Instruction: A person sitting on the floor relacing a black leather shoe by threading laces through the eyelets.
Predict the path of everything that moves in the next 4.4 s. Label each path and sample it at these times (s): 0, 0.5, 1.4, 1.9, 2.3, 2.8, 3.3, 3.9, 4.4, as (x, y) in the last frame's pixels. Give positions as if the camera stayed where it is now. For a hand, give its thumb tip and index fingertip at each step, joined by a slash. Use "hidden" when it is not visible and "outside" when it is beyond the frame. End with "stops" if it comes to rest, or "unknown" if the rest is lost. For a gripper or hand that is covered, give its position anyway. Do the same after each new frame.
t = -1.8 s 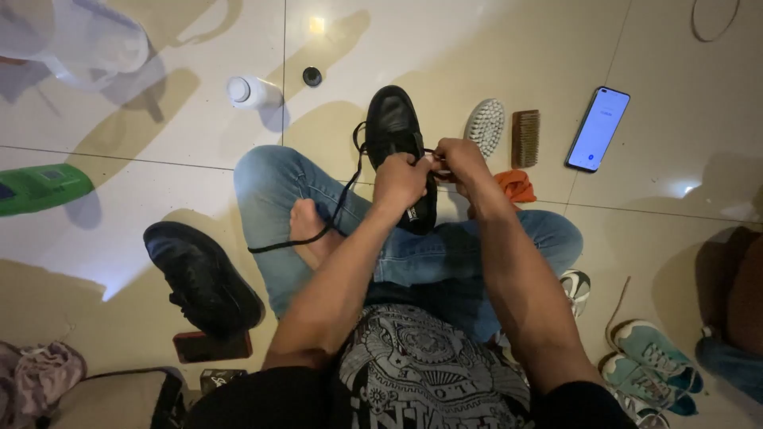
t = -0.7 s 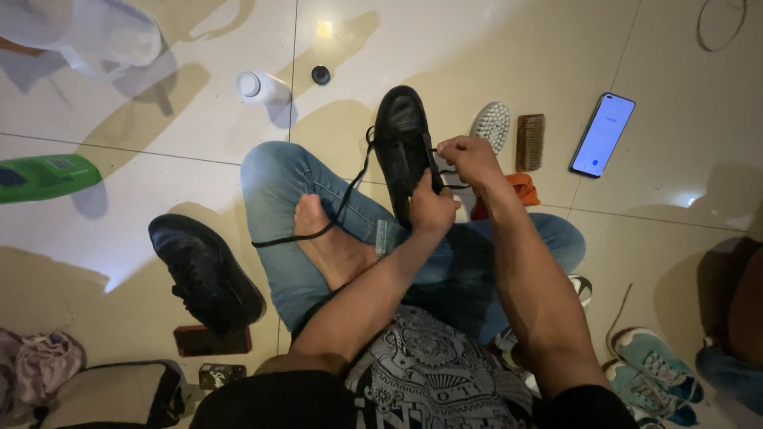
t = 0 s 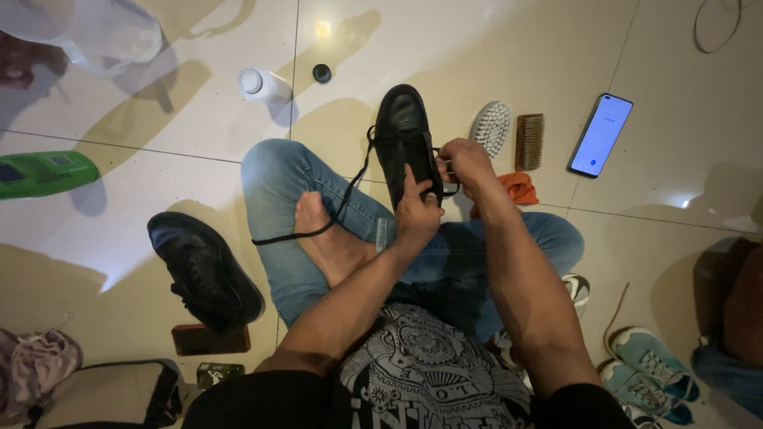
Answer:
black shoelace: (368, 157) (433, 149) (434, 150) (432, 146) (404, 138) (402, 142) (401, 140) (404, 132) (429, 145)
left hand: (429, 195)/(405, 165) (423, 195)/(402, 166) (422, 194)/(407, 172) (383, 147)/(382, 133) (396, 143)/(398, 136) (395, 154)/(393, 148) (395, 147)/(395, 140) (406, 170)/(398, 136) (397, 164)/(397, 134)
right hand: (441, 150)/(438, 155) (471, 157)/(469, 163) (550, 160)/(543, 164) (486, 147)/(489, 134) (415, 145)/(414, 141) (409, 152)/(412, 151) (400, 143)/(409, 139) (417, 137)/(417, 135) (432, 146)/(431, 141)

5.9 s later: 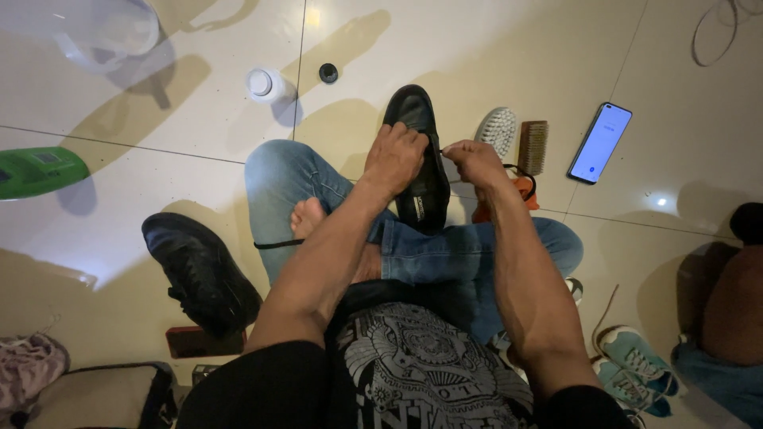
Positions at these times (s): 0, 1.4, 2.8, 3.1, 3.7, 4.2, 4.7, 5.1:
black shoelace: (441, 151) (413, 140) (415, 146) (413, 143) (416, 144) (423, 142) (437, 149) (438, 152)
left hand: (422, 151)/(421, 149) (408, 158)/(405, 140) (405, 154)/(413, 151) (401, 151)/(401, 146) (403, 145)/(404, 152) (414, 145)/(402, 153) (403, 146)/(409, 133) (408, 143)/(414, 141)
right hand: (445, 150)/(445, 154) (420, 145)/(420, 148) (426, 158)/(422, 145) (425, 159)/(420, 155) (423, 159)/(420, 156) (430, 158)/(430, 142) (440, 154)/(440, 146) (444, 152)/(442, 150)

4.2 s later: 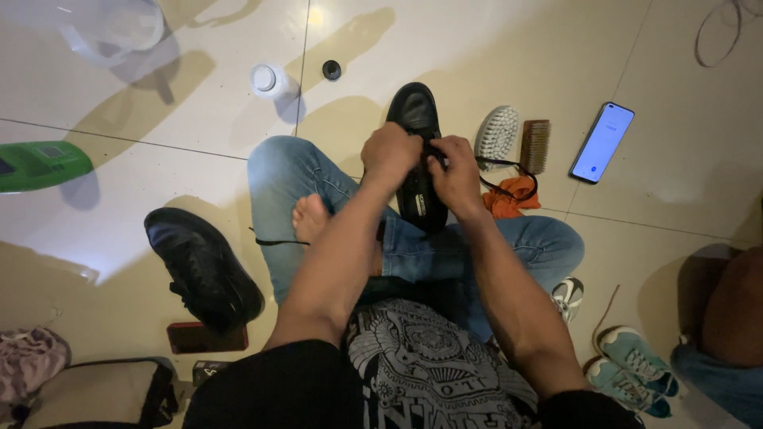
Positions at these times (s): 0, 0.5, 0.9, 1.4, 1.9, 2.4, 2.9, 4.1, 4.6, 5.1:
black shoelace: (424, 139) (438, 147) (440, 150) stops
left hand: (415, 142)/(404, 151) (405, 143)/(411, 130) (410, 140)/(415, 139) (416, 142)/(419, 145) (412, 138)/(415, 137) (420, 139)/(414, 142) (434, 149)/(429, 148) (435, 141)/(435, 164) (435, 145)/(437, 148) (434, 145)/(435, 150)
right hand: (431, 156)/(432, 140) (442, 152)/(442, 144) (445, 149)/(443, 148) (447, 151)/(443, 154) (446, 145)/(443, 151) (449, 151)/(445, 157) (446, 147)/(445, 146) (451, 150)/(443, 153) (446, 147)/(444, 152) (445, 147)/(445, 148)

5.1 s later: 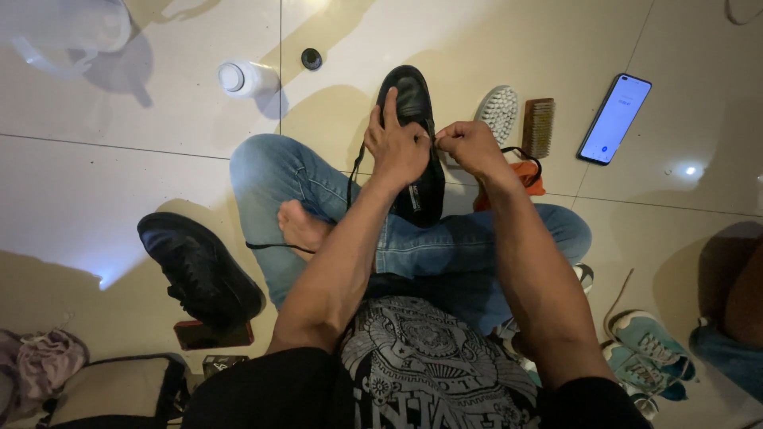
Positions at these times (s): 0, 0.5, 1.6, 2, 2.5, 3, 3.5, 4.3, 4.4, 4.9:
black leather shoe: (414, 144) (414, 143) (412, 124) (419, 126) (423, 119) (427, 123) (427, 124) (433, 131) (433, 135) (441, 133)
black shoelace: (435, 142) (432, 140) (442, 144) (448, 136) (450, 131) (451, 136) (452, 138) (461, 146) stops
left hand: (424, 136)/(427, 141) (423, 146)/(421, 138) (431, 132)/(433, 129) (437, 147)/(437, 141) (448, 130)/(441, 126) (440, 131)/(448, 138) (443, 134)/(442, 137) (444, 165)/(408, 170) (434, 157)/(429, 167) (440, 159)/(434, 150)
right hand: (437, 138)/(438, 138) (432, 135)/(434, 139) (445, 134)/(440, 141) (451, 127)/(448, 135) (449, 130)/(450, 128) (450, 133)/(449, 138) (452, 138)/(456, 139) (457, 144)/(459, 148) (459, 143)/(461, 150) (460, 148)/(460, 154)

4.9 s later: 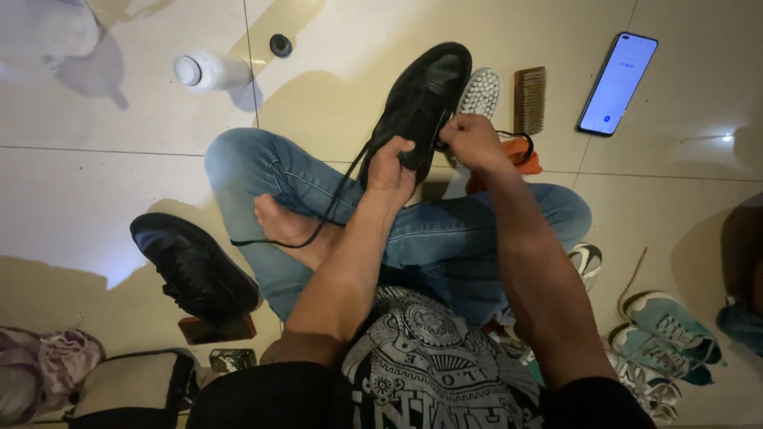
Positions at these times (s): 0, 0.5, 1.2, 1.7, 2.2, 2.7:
black leather shoe: (418, 117) (420, 119) (421, 125) (422, 136) (409, 192) (382, 274)
black shoelace: (444, 131) (444, 133) (445, 146) (440, 171) (431, 238) (405, 301)
left hand: (418, 144)/(412, 135) (424, 129)/(418, 125) (421, 167)/(417, 158) (412, 182)/(411, 172) (398, 241)/(399, 217) (347, 323)/(363, 286)
right hand: (440, 131)/(442, 137) (443, 135)/(443, 141) (449, 144)/(445, 155) (443, 171)/(441, 180) (437, 242)/(431, 242) (410, 307)/(421, 320)

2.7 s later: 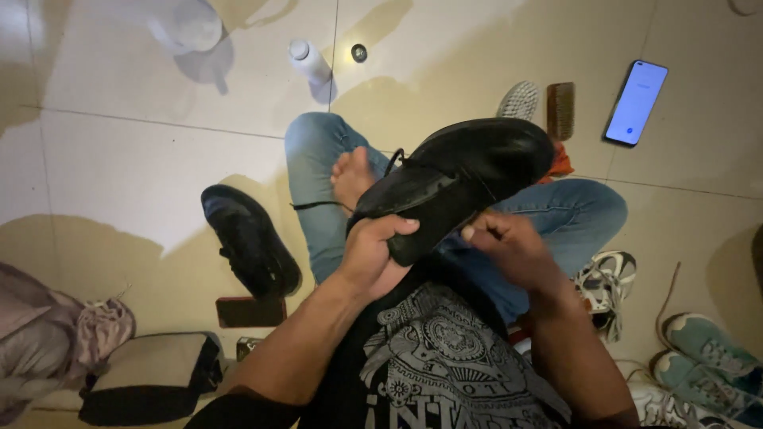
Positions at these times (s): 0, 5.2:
black leather shoe: (451, 181) (428, 150)
black shoelace: (463, 228) (385, 131)
left hand: (416, 224)/(429, 200) (402, 189)/(409, 162)
right hand: (467, 232)/(477, 247) (560, 213)/(571, 202)

